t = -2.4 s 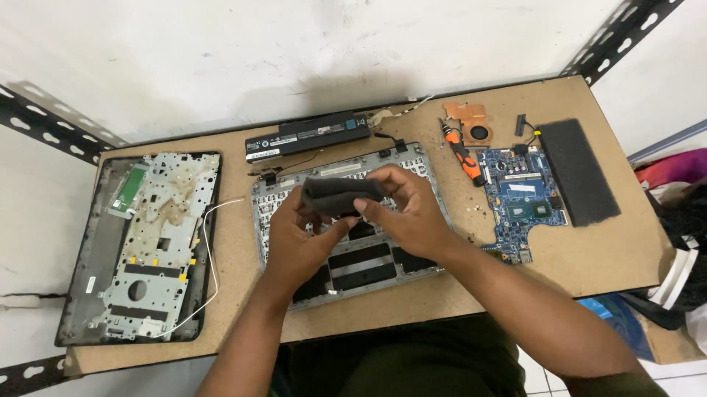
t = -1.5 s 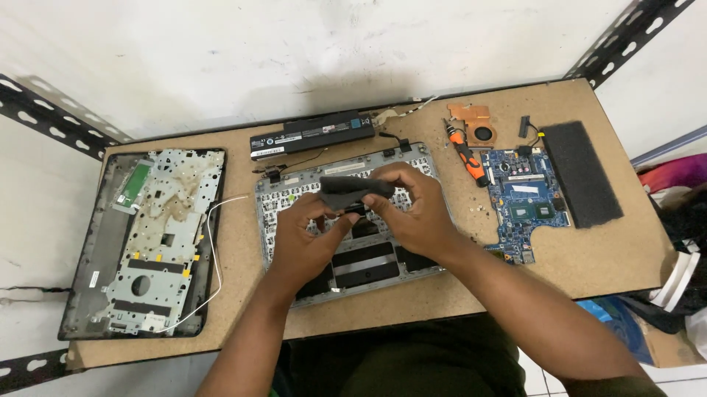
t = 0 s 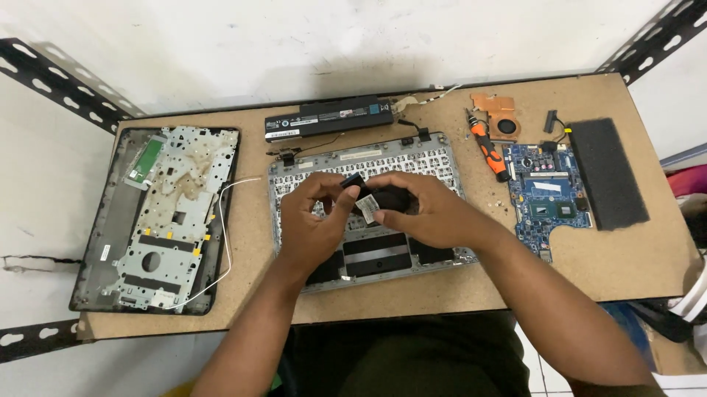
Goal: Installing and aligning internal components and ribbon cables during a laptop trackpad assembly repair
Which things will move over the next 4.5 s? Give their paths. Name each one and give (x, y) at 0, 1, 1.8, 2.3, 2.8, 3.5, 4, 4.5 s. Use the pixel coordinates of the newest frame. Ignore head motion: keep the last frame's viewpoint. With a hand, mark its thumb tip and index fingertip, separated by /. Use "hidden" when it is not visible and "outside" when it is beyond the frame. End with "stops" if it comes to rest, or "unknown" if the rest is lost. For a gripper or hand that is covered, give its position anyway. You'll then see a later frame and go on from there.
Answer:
folded dark grey foam pad: (393, 198) (395, 200) (394, 213) (390, 209) (405, 185) (384, 215) (382, 226) (383, 235)
black ribbon cable with white label: (360, 193) (381, 211) (368, 205) (359, 195) stops
left hand: (353, 187)/(352, 186) (387, 222)/(375, 205) (371, 204)/(361, 212) (351, 185)/(353, 199) (347, 184)/(353, 196) (345, 184)/(347, 201) stops
right hand: (380, 214)/(363, 189) (381, 212)/(370, 198) (376, 227)/(376, 209) (379, 231)/(374, 207) (400, 201)/(403, 189) (387, 206)/(370, 209) (393, 219)/(371, 219) (402, 236)/(372, 233)

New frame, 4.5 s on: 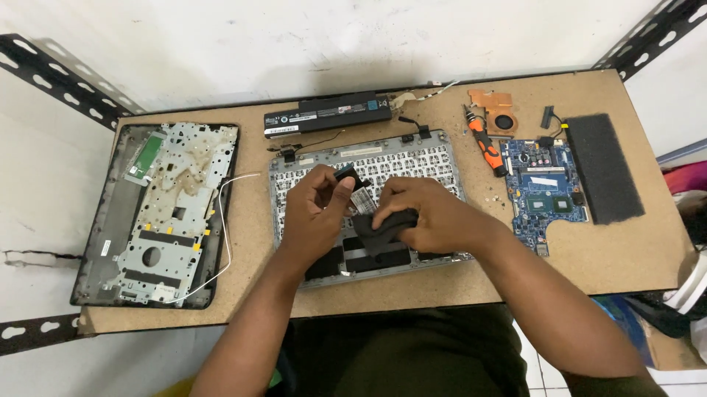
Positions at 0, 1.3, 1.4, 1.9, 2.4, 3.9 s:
folded dark grey foam pad: (382, 228) (389, 210) (389, 205) (385, 205) (390, 189) (385, 179)
black ribbon cable with white label: (356, 187) (356, 184) (356, 182) (357, 181) (364, 202) (374, 208)
left hand: (345, 179)/(347, 194) (345, 177)/(349, 189) (344, 178)/(347, 190) (350, 180)/(350, 193) (346, 177)/(350, 192) (369, 199)/(371, 198)
right hand: (401, 230)/(371, 226) (392, 214)/(376, 211) (394, 209)/(380, 204) (388, 198)/(375, 197) (390, 188)/(381, 181) (386, 180)/(401, 182)

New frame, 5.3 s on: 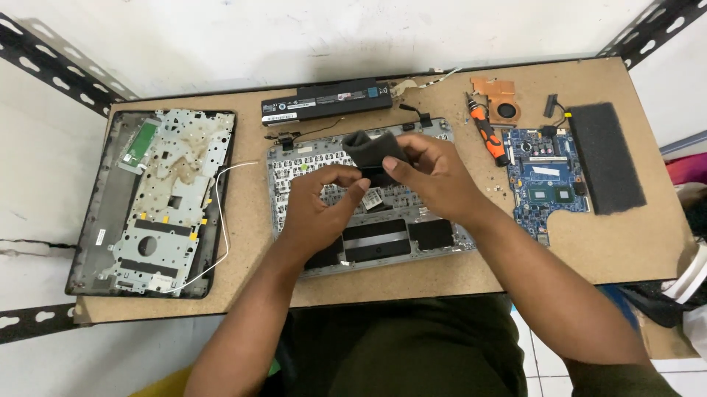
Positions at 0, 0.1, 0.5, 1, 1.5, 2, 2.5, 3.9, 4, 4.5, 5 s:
folded dark grey foam pad: (373, 150) (376, 157) (385, 164) (386, 164) (408, 133) (389, 172) (409, 190) (412, 217) (426, 209) (414, 196) (404, 140)
black ribbon cable with white label: (374, 183) (371, 190) (375, 194) (374, 193) (376, 182) (371, 191) (369, 176) (362, 169) (362, 170) (364, 173) (369, 182)
left hand: (366, 182)/(365, 179) (365, 182)/(366, 179) (368, 181)/(370, 182) (364, 180)/(370, 180) (365, 183)/(369, 177) (363, 180)/(367, 180) (362, 176)/(365, 176) (349, 168)/(354, 177) (350, 170)/(355, 177) (353, 175)/(359, 181) (360, 181)/(362, 190)
right hand: (381, 160)/(376, 154) (375, 179)/(377, 156) (381, 181)/(390, 165) (375, 181)/(380, 161) (402, 140)/(411, 136) (387, 181)/(369, 166) (423, 199)/(398, 195) (431, 215)/(405, 210) (445, 205)/(421, 200) (426, 191)/(406, 189) (417, 137)/(393, 132)

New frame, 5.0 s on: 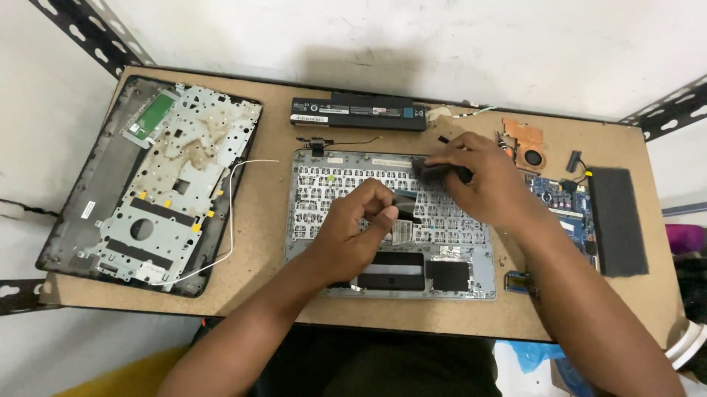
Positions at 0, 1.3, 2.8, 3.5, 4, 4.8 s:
folded dark grey foam pad: (437, 171) (480, 152) (510, 149) (484, 150) (455, 150) (446, 136)
right hand: (451, 170)/(428, 160) (490, 149)/(478, 141) (501, 168)/(498, 140) (478, 165)/(477, 137) (460, 161)/(450, 141) (447, 150)/(434, 126)

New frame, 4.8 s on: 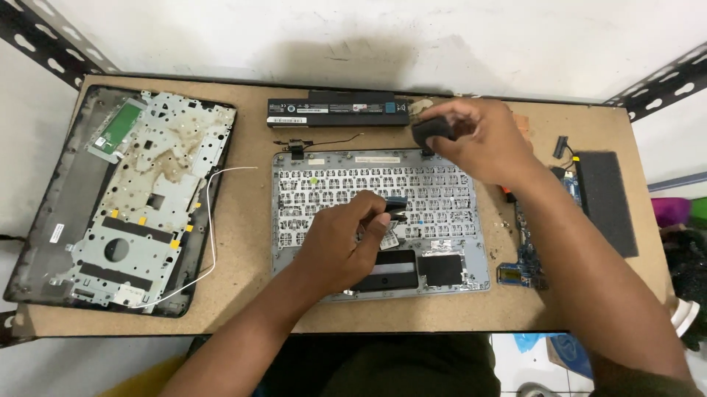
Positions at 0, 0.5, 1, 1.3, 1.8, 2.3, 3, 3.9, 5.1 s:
folded dark grey foam pad: (432, 131) (413, 149) (412, 128) (372, 146) (365, 147) (374, 137) (401, 133) (462, 128) (463, 142)
black ribbon cable with white label: (394, 212) (395, 212) (398, 213) (401, 224) (401, 223) (400, 225) (398, 222) (405, 222) (405, 223)
left hand: (386, 215)/(389, 223) (384, 214)/(387, 222) (386, 221)/(390, 227) (387, 226)/(393, 231) (388, 231)/(391, 236) (388, 230)/(392, 236) (384, 228)/(388, 236) (390, 228)/(399, 235) (392, 228)/(397, 238)
right hand: (434, 146)/(419, 122) (417, 157)/(405, 138) (410, 136)/(410, 111) (377, 152)/(372, 131) (364, 154)/(365, 131) (372, 141)/(374, 123) (398, 147)/(397, 121) (461, 132)/(460, 110) (463, 148)/(467, 124)

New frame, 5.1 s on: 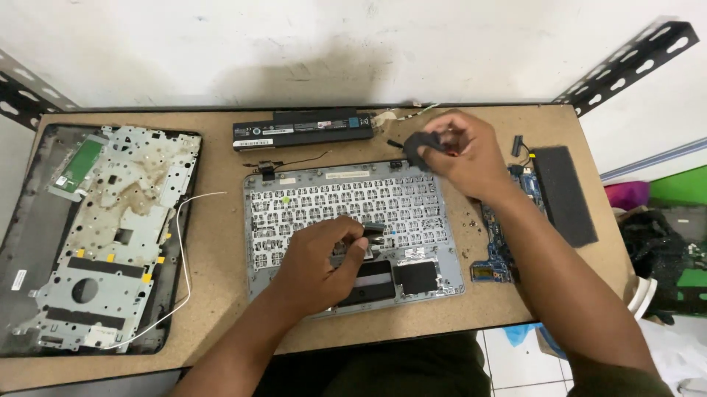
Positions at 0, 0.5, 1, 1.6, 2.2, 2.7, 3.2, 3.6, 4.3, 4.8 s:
folded dark grey foam pad: (422, 149) (423, 155) (418, 147) (432, 151) (438, 145) (454, 152) (456, 182) (464, 161) (426, 200) (420, 211)
black ribbon cable with white label: (372, 233) (370, 236) (368, 235) (368, 233) (369, 234) (368, 234) (365, 230) (364, 228) (364, 232) (361, 205)
left hand: (360, 239)/(366, 248) (358, 239)/(362, 250) (358, 235)/(352, 250) (359, 234)/(355, 247) (359, 235)/(356, 247) (361, 235)/(357, 247) (357, 232)/(355, 241) (352, 228)/(354, 240) (353, 240)/(358, 241) (355, 204)/(355, 213)
right hand: (422, 155)/(423, 132) (426, 156)/(428, 132) (419, 151)/(419, 134) (433, 150)/(436, 139) (440, 143)/(442, 129) (454, 149)/(453, 138) (455, 183)/(445, 173) (463, 165)/(458, 140) (421, 209)/(412, 189) (415, 221)/(405, 208)

